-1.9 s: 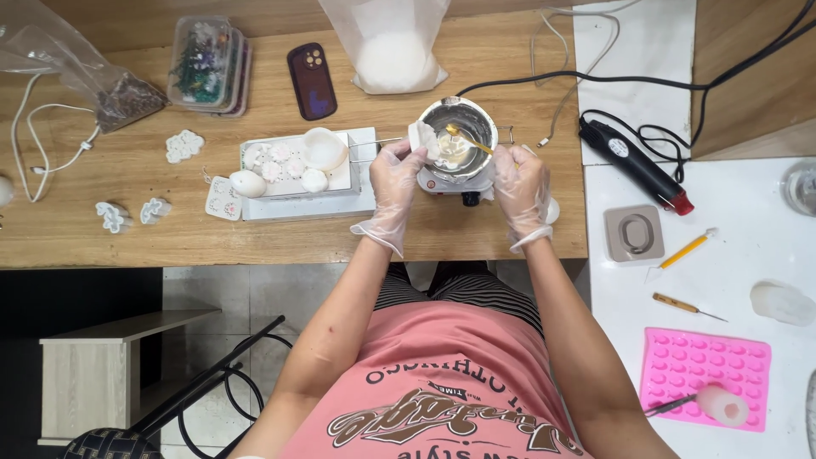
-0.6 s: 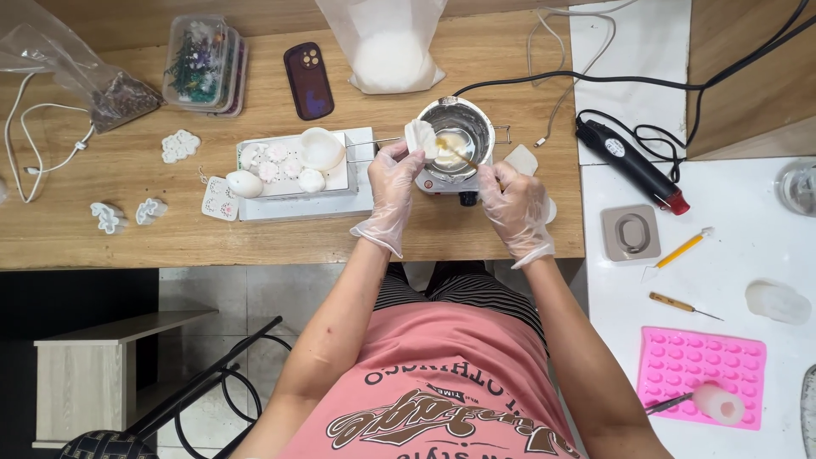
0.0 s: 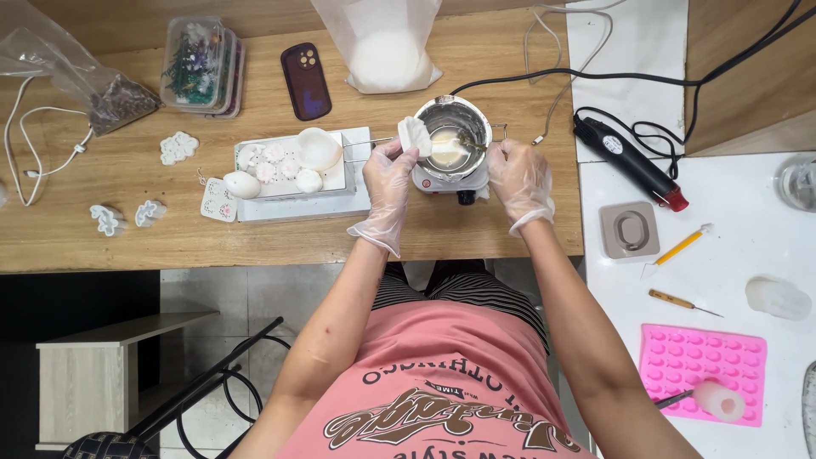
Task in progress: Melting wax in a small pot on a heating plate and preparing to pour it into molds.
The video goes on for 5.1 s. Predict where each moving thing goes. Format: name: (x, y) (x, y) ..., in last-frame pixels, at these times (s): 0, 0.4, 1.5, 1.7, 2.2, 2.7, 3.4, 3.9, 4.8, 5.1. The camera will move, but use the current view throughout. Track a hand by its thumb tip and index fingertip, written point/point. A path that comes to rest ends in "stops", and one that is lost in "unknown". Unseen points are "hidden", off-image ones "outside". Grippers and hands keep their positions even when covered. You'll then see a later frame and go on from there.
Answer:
small gold spoon: (477, 145) (450, 155) (462, 143) (458, 150) (469, 144) (465, 142) (473, 146) (458, 153) (469, 151) (465, 158)
right hand: (494, 144)/(499, 174) (478, 156)/(486, 185) (489, 150)/(490, 178) (477, 159)/(482, 182) (486, 153)/(492, 179) (490, 150)/(493, 179) (484, 154)/(491, 184) (483, 158)/(483, 187) (482, 160)/(488, 187) (486, 153)/(489, 181)

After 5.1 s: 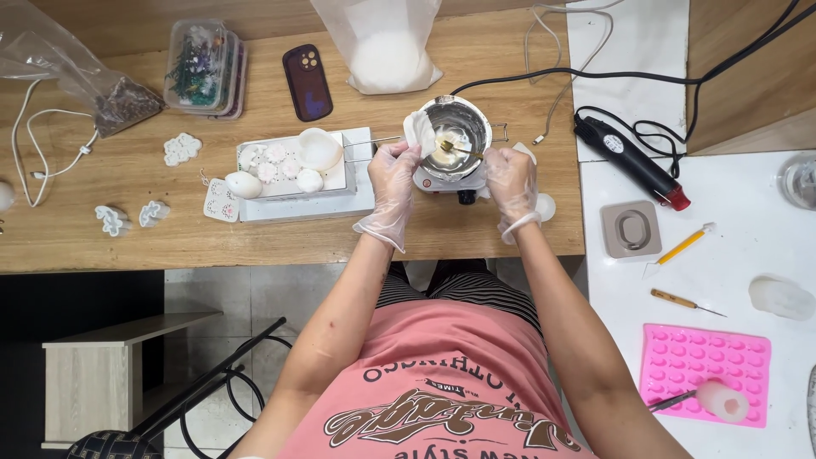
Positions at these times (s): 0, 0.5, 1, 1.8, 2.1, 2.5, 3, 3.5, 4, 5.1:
white silicone mold: (420, 131) (414, 131) (416, 131) (417, 136) (421, 136) (416, 139) (429, 151) stops
small gold spoon: (467, 153) (449, 157) (469, 149) (441, 158) (464, 147) (461, 159) (444, 148) (472, 140) (446, 149) (457, 137)
right hand: (488, 147)/(491, 176) (463, 177)/(475, 199) (479, 150)/(484, 175) (458, 175)/(466, 194) (477, 159)/(484, 186) (487, 158)/(488, 183) (470, 159)/(474, 179) (484, 139)/(490, 166) (471, 159)/(476, 180) (483, 141)/(488, 173)

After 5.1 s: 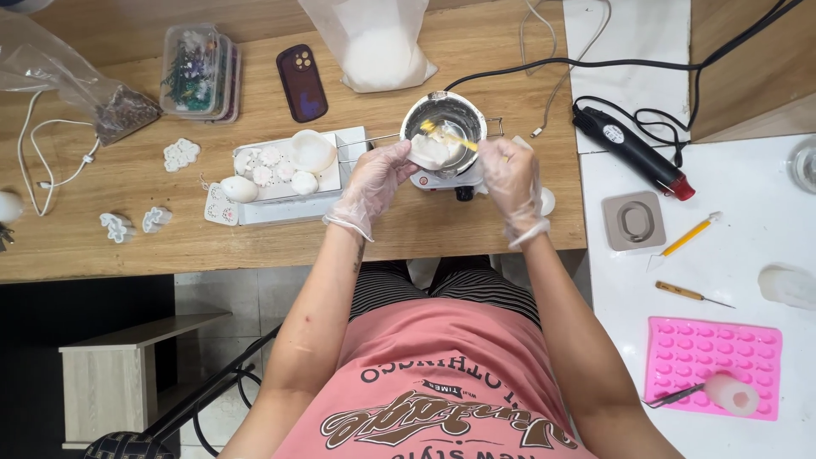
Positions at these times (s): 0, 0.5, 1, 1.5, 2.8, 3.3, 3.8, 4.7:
white silicone mold: (430, 152) (431, 155) (430, 151) (430, 151) (417, 131) (412, 133) stops
small gold spoon: (456, 139) (472, 142) (447, 148) (448, 148) (449, 161) (464, 154) (447, 160) (464, 151)
left hand: (406, 142)/(418, 144) (409, 144)/(420, 145) (402, 141)/(415, 143) (405, 142)/(417, 144) (411, 143)/(408, 127) stops
right hand: (483, 143)/(489, 174) (483, 141)/(488, 169) (475, 155)/(478, 184) (472, 159)/(477, 184) (469, 178)/(478, 202) (484, 151)/(487, 180) (466, 177)/(477, 202) (486, 152)/(488, 181)

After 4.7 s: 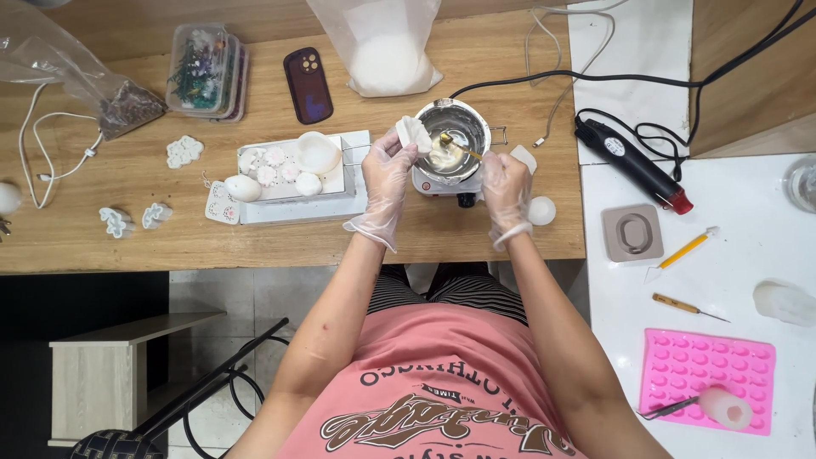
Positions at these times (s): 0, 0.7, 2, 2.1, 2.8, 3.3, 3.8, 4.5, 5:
white silicone mold: (413, 134) (418, 130) (424, 145) (427, 145) (428, 146) (423, 147) (422, 145) (417, 144) (425, 145)
small gold spoon: (465, 150) (461, 158) (477, 133) (477, 141) (455, 142) (470, 142) (444, 156) (466, 150) (444, 151)
right hand: (487, 151)/(489, 181) (478, 173)/(484, 201) (492, 140)/(494, 166) (489, 139)/(492, 161) (473, 155)/(481, 176) (486, 140)/(492, 164) (474, 163)/(480, 187) (485, 149)/(489, 174) (471, 159)/(475, 180)

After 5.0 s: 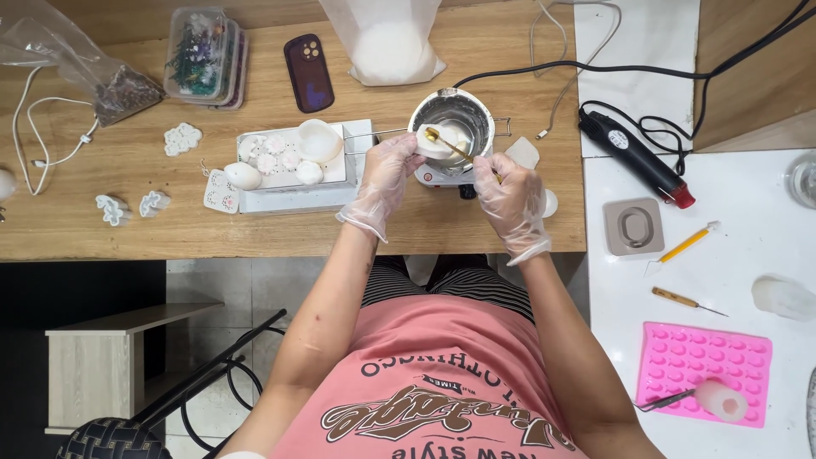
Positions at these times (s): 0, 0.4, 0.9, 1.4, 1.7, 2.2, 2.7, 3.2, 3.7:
small gold spoon: (454, 148) (472, 134) (473, 148) (468, 144) (468, 144) (481, 143) (453, 155) (471, 149) (475, 155)
right hand: (481, 157)/(483, 178) (492, 144)/(500, 175) (500, 147)/(500, 171) (486, 153)/(493, 178) (487, 153)/(493, 177) (501, 143)/(501, 173) (469, 172)/(479, 194) (488, 163)/(492, 189) (500, 155)/(497, 181)

